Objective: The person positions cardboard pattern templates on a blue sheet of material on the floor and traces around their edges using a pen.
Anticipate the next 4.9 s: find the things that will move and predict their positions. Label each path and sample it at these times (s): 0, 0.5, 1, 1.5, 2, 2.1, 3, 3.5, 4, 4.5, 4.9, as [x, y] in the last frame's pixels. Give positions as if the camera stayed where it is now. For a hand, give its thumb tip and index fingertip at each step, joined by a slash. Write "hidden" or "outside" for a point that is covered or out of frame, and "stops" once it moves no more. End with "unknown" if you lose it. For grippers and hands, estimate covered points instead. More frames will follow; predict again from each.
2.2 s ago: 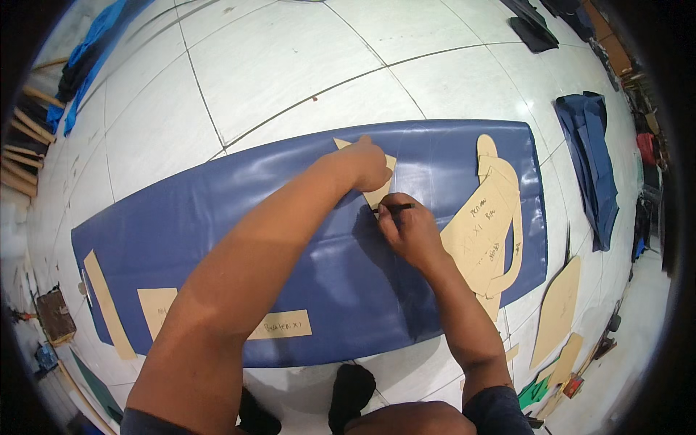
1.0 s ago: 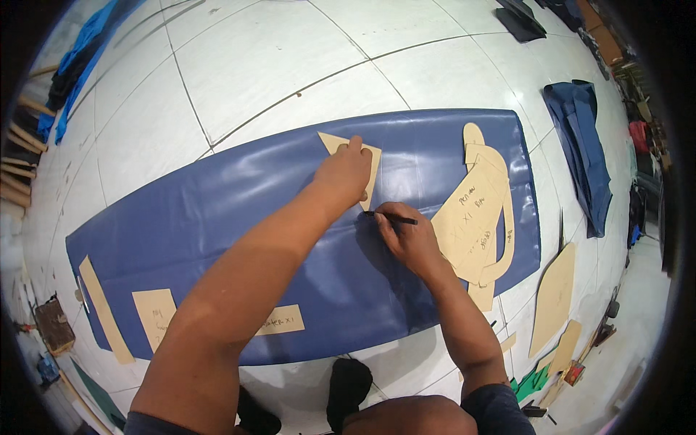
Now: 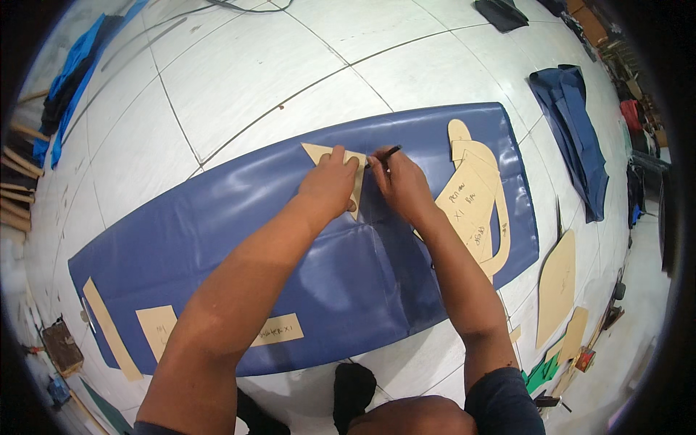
black pen: [384, 157] [385, 152] [377, 193] [361, 136] [334, 139] [332, 140] [382, 151] [390, 151] [330, 140] [459, 174] [391, 279]
triangular cardboard template: [341, 172] [342, 171] [341, 172] [341, 169] [342, 171] [341, 171] [341, 172] [341, 172] [340, 171] [337, 183] [354, 291]
left hand: [349, 208]/[355, 162] [350, 207]/[355, 162] [349, 206]/[355, 161] [345, 205]/[346, 168] [349, 206]/[347, 176] [353, 198]/[346, 171] [352, 210]/[350, 166] [353, 210]/[350, 166] [352, 209]/[347, 170] [349, 218]/[347, 176] [364, 329]/[358, 295]
right hand: [373, 159]/[378, 158] [374, 153]/[378, 151] [365, 203]/[371, 197] [343, 137]/[344, 132] [321, 145]/[321, 140] [319, 145]/[320, 140] [370, 153]/[371, 152] [378, 153]/[380, 151] [321, 147]/[323, 142] [441, 167]/[427, 169] [394, 285]/[389, 278]

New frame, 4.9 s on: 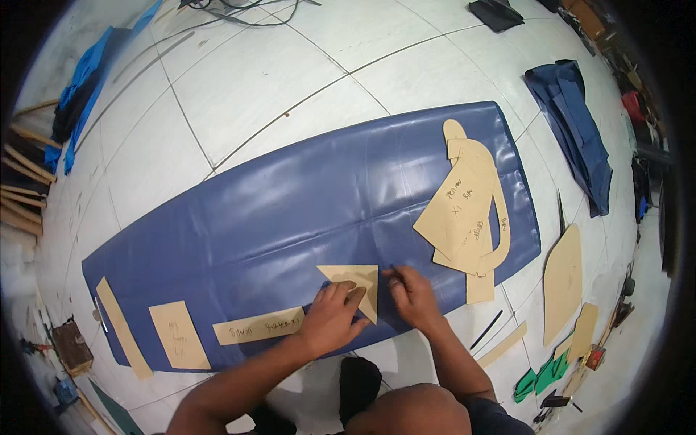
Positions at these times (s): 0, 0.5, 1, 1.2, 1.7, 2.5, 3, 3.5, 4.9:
black pen: [393, 274] [354, 303] [371, 308] [380, 296] [359, 272] [279, 243] [268, 245] [256, 262] [278, 252]
triangular cardboard template: [357, 285] [354, 280] [354, 280] [354, 280] [332, 258] [252, 228] [241, 229] [239, 232] [249, 234]
left hand: [367, 323]/[362, 290] [167, 332]/[163, 315] [184, 339]/[179, 324] [185, 331]/[178, 313] [186, 333]/[180, 316] [183, 339]/[176, 324] stops
right hand: [395, 279]/[390, 273] [355, 316]/[361, 304] [363, 321]/[374, 314] [372, 307]/[384, 297] [361, 281]/[365, 267] [287, 251]/[282, 228] [279, 250]/[267, 226] [256, 270]/[258, 235] [276, 262]/[283, 232]

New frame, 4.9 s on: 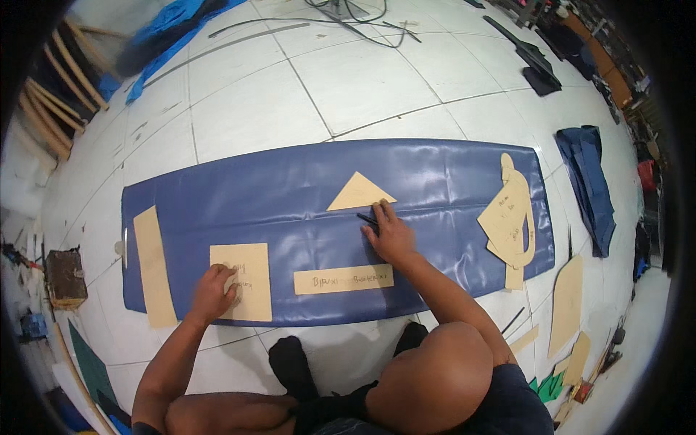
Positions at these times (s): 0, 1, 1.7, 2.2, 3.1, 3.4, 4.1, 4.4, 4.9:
black pen: [369, 220] [443, 241] [421, 281] [422, 334] stops
triangular cardboard template: [360, 194] [432, 219] [456, 240] stops
square cardboard template: [240, 282] [244, 280] [245, 279] [246, 281] [252, 283] [253, 283] [241, 219] [242, 205] [246, 204]
left hand: [234, 287]/[233, 272] [213, 268]/[208, 254] [269, 318]/[254, 300] [268, 318]/[258, 302] [275, 322]/[264, 306] [276, 322]/[265, 306] [254, 255]/[252, 239] [257, 239]/[253, 224] [263, 239]/[256, 224]
right hand: [365, 228]/[378, 204] [429, 248]/[443, 236] [418, 286]/[423, 272] [420, 337]/[421, 330] stops

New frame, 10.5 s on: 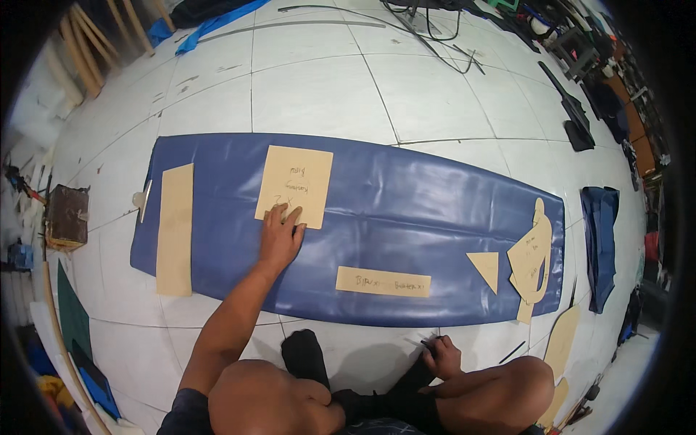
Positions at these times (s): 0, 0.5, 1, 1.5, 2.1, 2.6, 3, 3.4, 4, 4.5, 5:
square cardboard template: [295, 186] [291, 201] [285, 265] [283, 268] [282, 267] [281, 267] [234, 264] [223, 255] [219, 256] [219, 256] [253, 261]
long wide plain cardboard strip: [175, 229] [175, 229] [175, 229] [175, 229] [175, 229] [175, 229] [175, 229] [175, 229] [175, 219] [160, 214] [166, 212]
left hand: [303, 225]/[299, 208] [297, 241]/[294, 225] [294, 308]/[288, 293] [293, 309]/[288, 294] [294, 309]/[287, 294] [295, 309]/[288, 294] [243, 301]/[239, 289] [230, 291]/[228, 279] [186, 275]/[179, 264] [172, 268]/[165, 258] [260, 299]/[250, 279]

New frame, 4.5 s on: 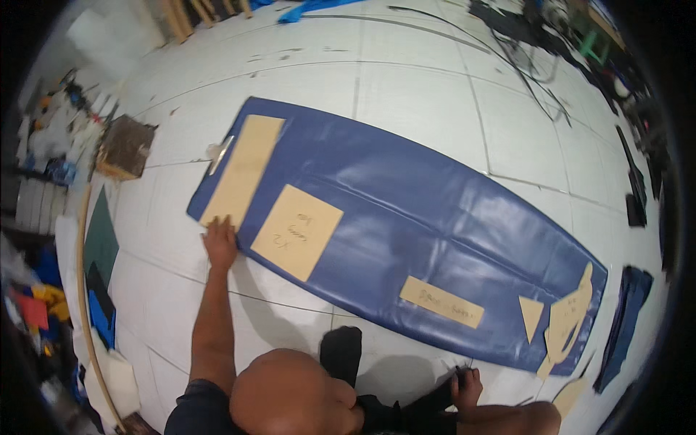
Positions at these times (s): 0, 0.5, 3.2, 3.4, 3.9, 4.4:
black pen: [460, 376] [459, 377] hidden hidden hidden [504, 345]
square cardboard template: [297, 232] [335, 246] [372, 263] stops
left hand: [236, 228]/[231, 215] [321, 284]/[318, 262] [354, 354]/[357, 351] [357, 356]/[360, 353] [356, 355]/[358, 352] [361, 359]/[363, 355]

